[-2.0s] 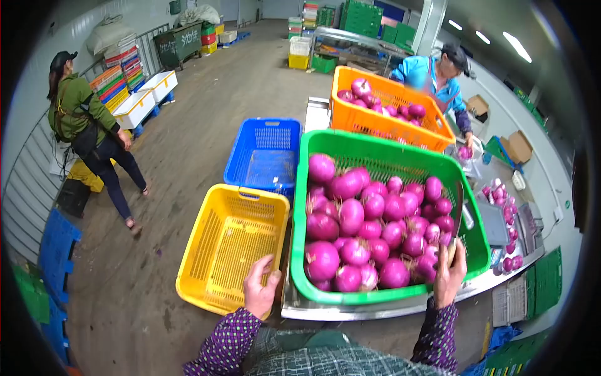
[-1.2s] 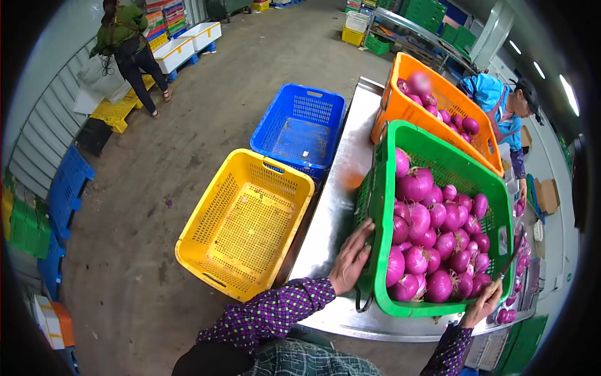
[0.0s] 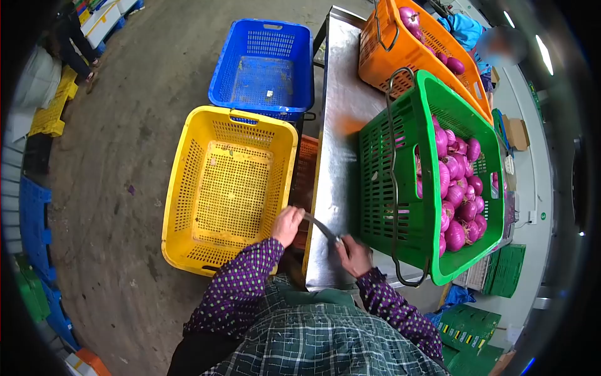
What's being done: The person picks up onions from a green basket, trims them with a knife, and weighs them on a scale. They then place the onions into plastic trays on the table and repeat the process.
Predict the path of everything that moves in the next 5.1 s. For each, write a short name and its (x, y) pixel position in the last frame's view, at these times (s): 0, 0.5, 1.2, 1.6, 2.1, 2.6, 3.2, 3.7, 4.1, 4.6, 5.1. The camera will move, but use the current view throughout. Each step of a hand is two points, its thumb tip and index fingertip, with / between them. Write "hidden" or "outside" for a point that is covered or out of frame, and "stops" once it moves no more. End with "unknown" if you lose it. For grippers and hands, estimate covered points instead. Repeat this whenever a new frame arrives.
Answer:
curved knife: (331, 235) (334, 253) (330, 227) (336, 255) (336, 241) (329, 219) (333, 232) (324, 209) (314, 195) (313, 190) (334, 249)
left hand: (303, 211)/(297, 215) (308, 229)/(305, 228) (302, 201)/(303, 197) (308, 230)/(304, 223) (306, 214)/(303, 209) (300, 189)/(299, 189) (304, 204)/(300, 200) (300, 182)/(297, 183) (292, 173)/(287, 171) (300, 202)/(299, 181) (317, 263)/(319, 238)
right hand: (337, 243)/(340, 241) (342, 261)/(347, 259) (335, 235)/(338, 232) (343, 264)/(348, 262) (339, 249)/(344, 248) (332, 225)/(338, 225) (337, 241)/(342, 241) (330, 218)/(336, 220) (322, 206)/(331, 210) (335, 202)/(323, 190) (354, 267)/(342, 251)

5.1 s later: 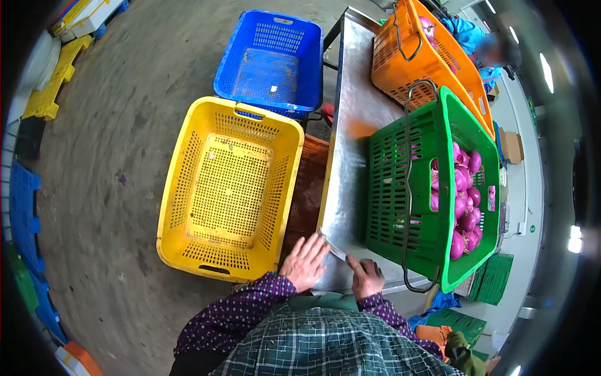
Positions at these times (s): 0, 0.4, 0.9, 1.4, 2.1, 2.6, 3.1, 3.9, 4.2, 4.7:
curved knife: (342, 255) (327, 211) (325, 206) (326, 210) (374, 318) (420, 313) (441, 308) (457, 262) (461, 266) (465, 273)
left hand: (324, 268)/(327, 244) (317, 225)/(312, 200) (314, 221)/(310, 195) (315, 224)/(307, 196) (315, 308)/(320, 296) unknown
right hand: (359, 273)/(349, 256) (348, 228)/(338, 211) (345, 222)/(336, 209) (340, 225)/(335, 212) (368, 333)/(383, 321) unknown

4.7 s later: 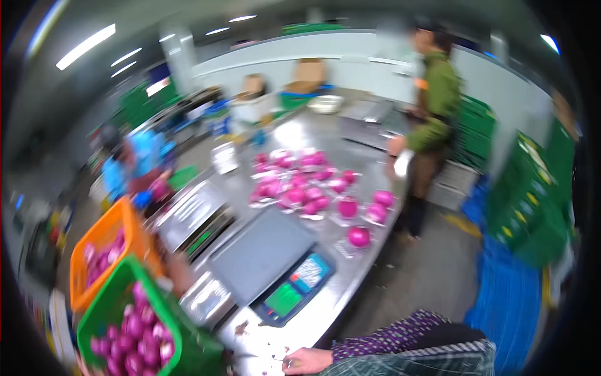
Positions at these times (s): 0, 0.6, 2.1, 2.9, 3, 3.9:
green plastic basket of onions: (141, 329) (141, 329) (134, 354) stops
curved knife: (280, 362) (266, 355) hidden (230, 301) (243, 300) (284, 235)
stack of clear plastic trays: (207, 300) (207, 300) (207, 300) (207, 300) (207, 300) (194, 318)
left hand: (149, 340)/(136, 331) (129, 352)/(118, 352) outside (229, 341)/(212, 331) (220, 319)/(205, 312) (208, 322)/(208, 328)
right hand: (288, 373)/(285, 368) (272, 374)/(275, 373) (160, 368)/(160, 358) (233, 322)/(235, 314) (245, 317)/(248, 307) (296, 247)/(289, 235)

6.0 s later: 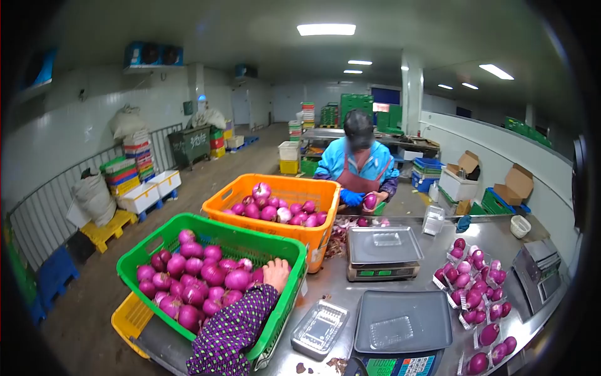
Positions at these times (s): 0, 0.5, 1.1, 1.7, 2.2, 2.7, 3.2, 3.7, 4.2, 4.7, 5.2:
curved knife: hidden (359, 374) outside outside outside outside outside outside outside outside outside
large red onion: hidden (274, 250) outside outside outside outside outside outside outside stops

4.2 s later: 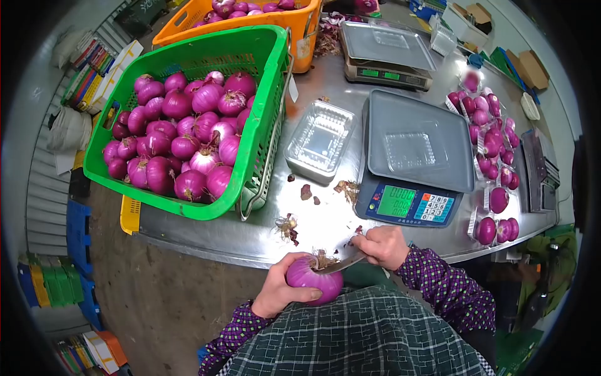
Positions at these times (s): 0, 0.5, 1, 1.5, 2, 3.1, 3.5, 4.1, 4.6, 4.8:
curved knife: (347, 262) (347, 256) (333, 275) (351, 245) (336, 264) (358, 219) (431, 222) (425, 218) (391, 213) (380, 213)
large red onion: (314, 280) (316, 279) (319, 279) (322, 279) (313, 266) (316, 241) (399, 140) (406, 144) stops
right hand: (366, 249)/(357, 240) (368, 252)/(362, 244) (354, 254)/(350, 248) (373, 240)/(364, 230) (360, 254)/(356, 246) (350, 248)/(347, 229) (416, 234)/(410, 227) (403, 235)/(401, 238) (377, 235)/(376, 242) (369, 235)/(368, 238)

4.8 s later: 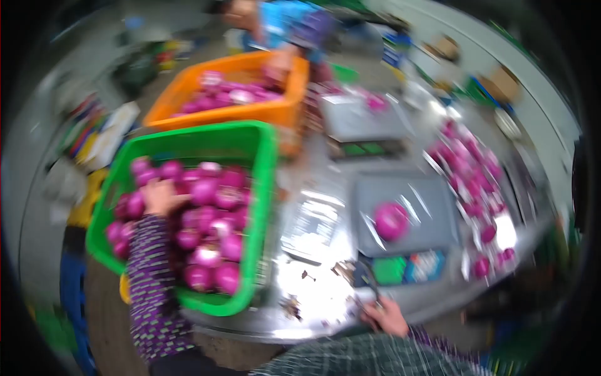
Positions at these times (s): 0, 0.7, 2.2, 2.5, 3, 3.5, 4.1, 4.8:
curved knife: (373, 287) (380, 293) (354, 288) (338, 333) (346, 329) (373, 308) (459, 240) (430, 195)
red onion: (161, 195) (282, 261) (331, 332) (331, 333) (326, 339) (321, 327) (434, 248) (422, 206)
left hand: (188, 199)/(168, 187) (292, 293)/(272, 224) (340, 346)/(321, 312) (333, 352)/(322, 312) (346, 356)/(312, 320) (341, 338)/(305, 312) (390, 265)/(386, 237) (403, 232)/(402, 202)
right hand: (365, 307)/(364, 309) (370, 304)/(374, 289) (343, 318)/(342, 310) (360, 324)/(349, 312) (366, 322)/(359, 309) (373, 314)/(371, 302) (442, 258)/(434, 248) (415, 217)/(434, 199)

